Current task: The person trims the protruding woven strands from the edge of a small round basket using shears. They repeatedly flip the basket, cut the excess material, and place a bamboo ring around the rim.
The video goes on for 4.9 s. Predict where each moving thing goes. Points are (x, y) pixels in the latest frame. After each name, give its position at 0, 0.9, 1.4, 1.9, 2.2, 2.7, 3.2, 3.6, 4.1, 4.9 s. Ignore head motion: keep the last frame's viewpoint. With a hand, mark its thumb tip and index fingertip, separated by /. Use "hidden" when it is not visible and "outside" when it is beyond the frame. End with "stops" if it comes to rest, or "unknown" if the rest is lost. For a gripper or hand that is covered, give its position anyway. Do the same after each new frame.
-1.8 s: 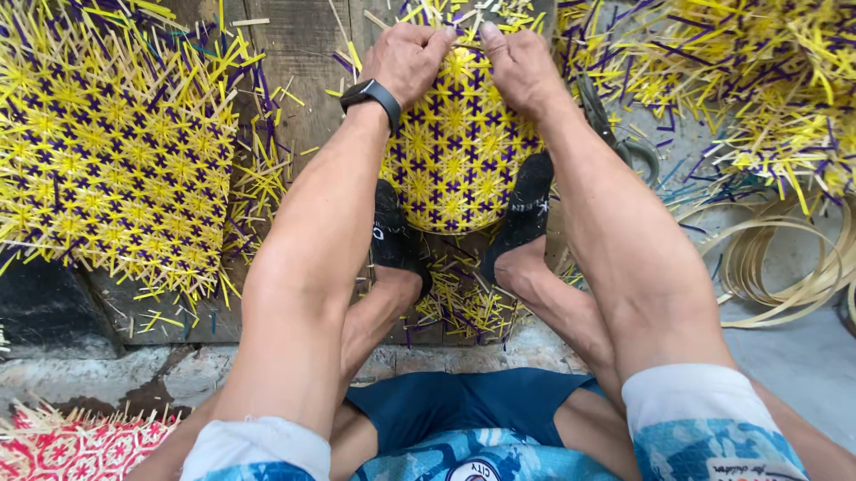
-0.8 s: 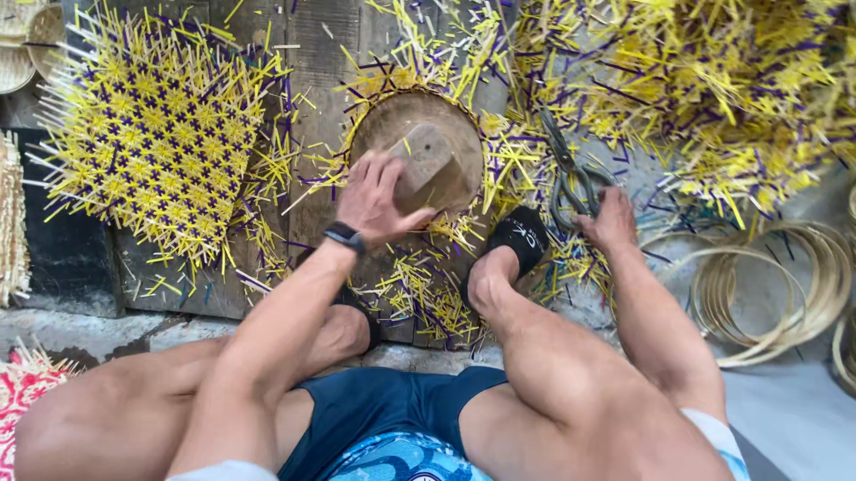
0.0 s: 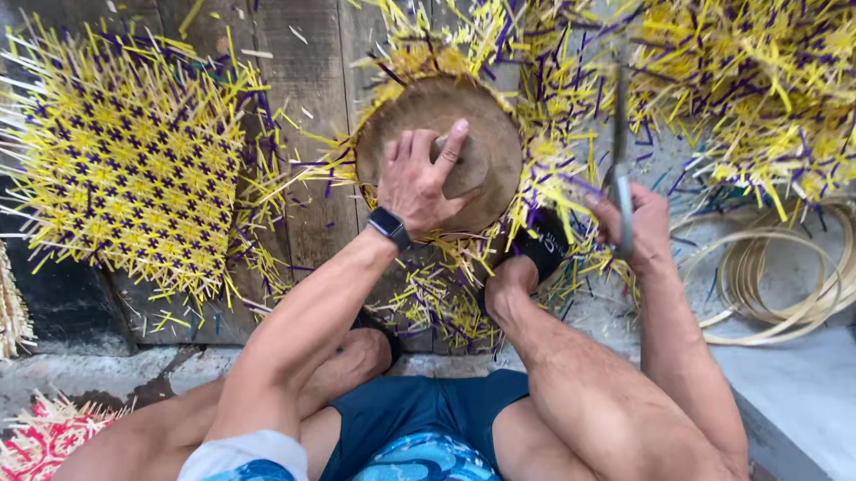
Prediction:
round yellow and purple woven basket: (440, 155) (433, 159) (439, 158) (445, 158) (445, 162) (454, 166) (457, 169) (457, 169) (452, 169) (449, 168)
round wooden mold with block handle: (440, 155) (435, 159) (440, 157) (445, 157) (445, 161) (453, 164) (457, 167) (457, 169) (452, 169) (449, 168)
large metal shears: (621, 167) (568, 170) (553, 149) (537, 124) (548, 131) (566, 132) (547, 115) (542, 112) (540, 117) (564, 127)
left hand: (473, 192)/(464, 122) (477, 192)/(429, 120) (486, 183)/(456, 127) (477, 204)/(475, 146) (462, 218)/(481, 164) (489, 191)/(436, 125) (475, 208)/(462, 125) (458, 218)/(480, 134) (464, 211)/(465, 137) (440, 217)/(478, 156)
right hand: (586, 201)/(598, 209) (554, 190)/(593, 179) (558, 160)/(584, 152) (550, 144)/(580, 127) (572, 142)/(589, 132) (584, 141)/(594, 132) (590, 129)/(595, 125) (586, 131)/(590, 115) (580, 136)/(592, 111) (596, 152)/(611, 128)

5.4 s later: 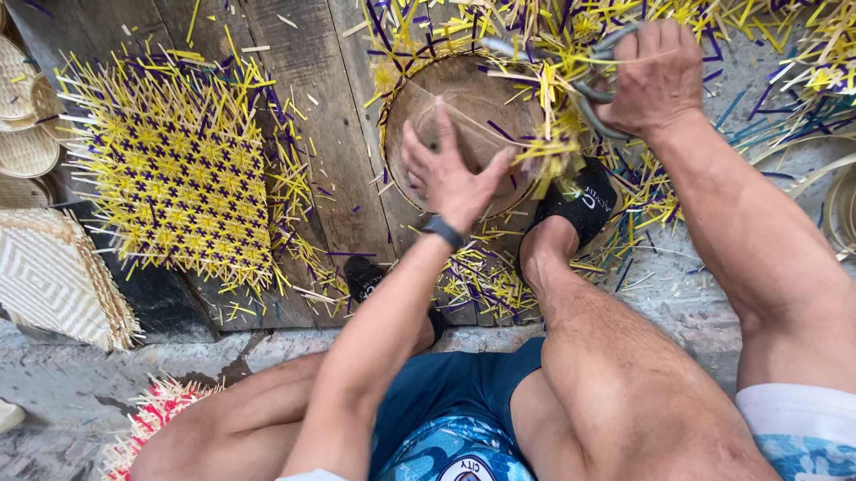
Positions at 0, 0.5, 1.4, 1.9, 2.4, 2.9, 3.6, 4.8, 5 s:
large metal shears: (575, 67) (560, 50) (535, 55) (532, 71) (719, 26) (700, 198) (659, 37) (656, 57) (656, 57)
left hand: (512, 160)/(456, 96) (501, 174)/(488, 108) (482, 181)/(443, 95) (468, 191)/(467, 101) (468, 191)/(473, 104) (474, 188)/(474, 105) (430, 72)/(417, 57) (393, 137)/(387, 134) (388, 154)/(399, 148)
right hand: (598, 84)/(629, 52) (593, 70)/(612, 38) (580, 61)/(594, 40) (582, 84)/(589, 47) (706, 10)/(732, 6) (684, 221)/(708, 207) (641, 70)/(683, 47) (541, 149)/(545, 151) (545, 155)/(539, 159)

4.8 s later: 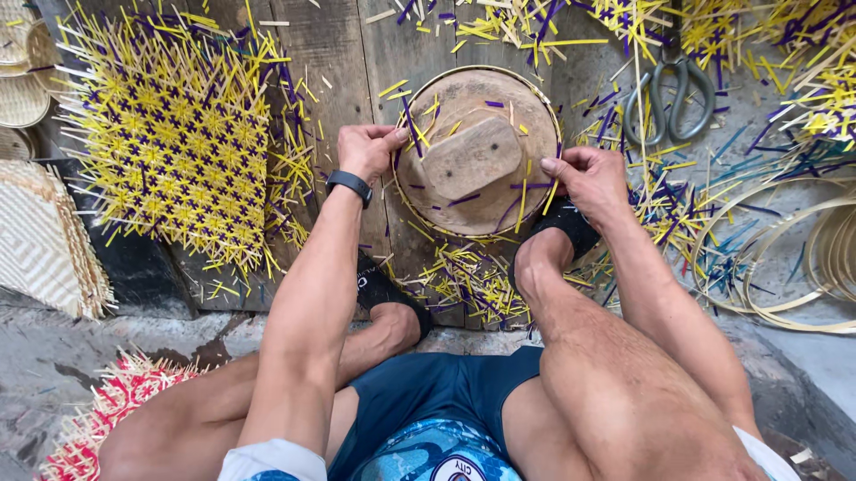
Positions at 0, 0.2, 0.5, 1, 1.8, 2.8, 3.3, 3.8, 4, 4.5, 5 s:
round yellow and purple woven basket: (475, 152) (478, 125) (478, 121) (467, 116) (415, 103) hidden hidden hidden hidden hidden hidden
round wooden mold with block handle: (473, 154) (476, 122) (477, 121) (467, 119) (599, 111) (439, 110) (439, 110) hidden hidden hidden hidden
yellow and purple woven mat: (177, 140) (177, 140) (177, 140) (177, 140) (177, 140) (177, 158) (96, 147) (424, 109) (431, 101) (420, 94) (423, 88)
left hand: (402, 130)/(396, 126) (396, 146)/(407, 142) (430, 175)/(436, 177) (405, 161)/(414, 155) (385, 155)/(400, 158) (288, 143)/(225, 118) (197, 177)/(157, 147) (451, 215)/(442, 160) (424, 208)/(445, 122) (421, 208)/(443, 124) (419, 205)/(437, 123)
right hand: (548, 159)/(551, 162) (552, 165)/(546, 168) (538, 168)/(534, 174) (486, 181)/(483, 82) (568, 171)/(627, 69) (525, 157)/(514, 150) (551, 146)/(534, 142) (521, 130)/(526, 115) (519, 127)/(526, 116) (675, 150)/(687, 142) (739, 263)/(749, 261)

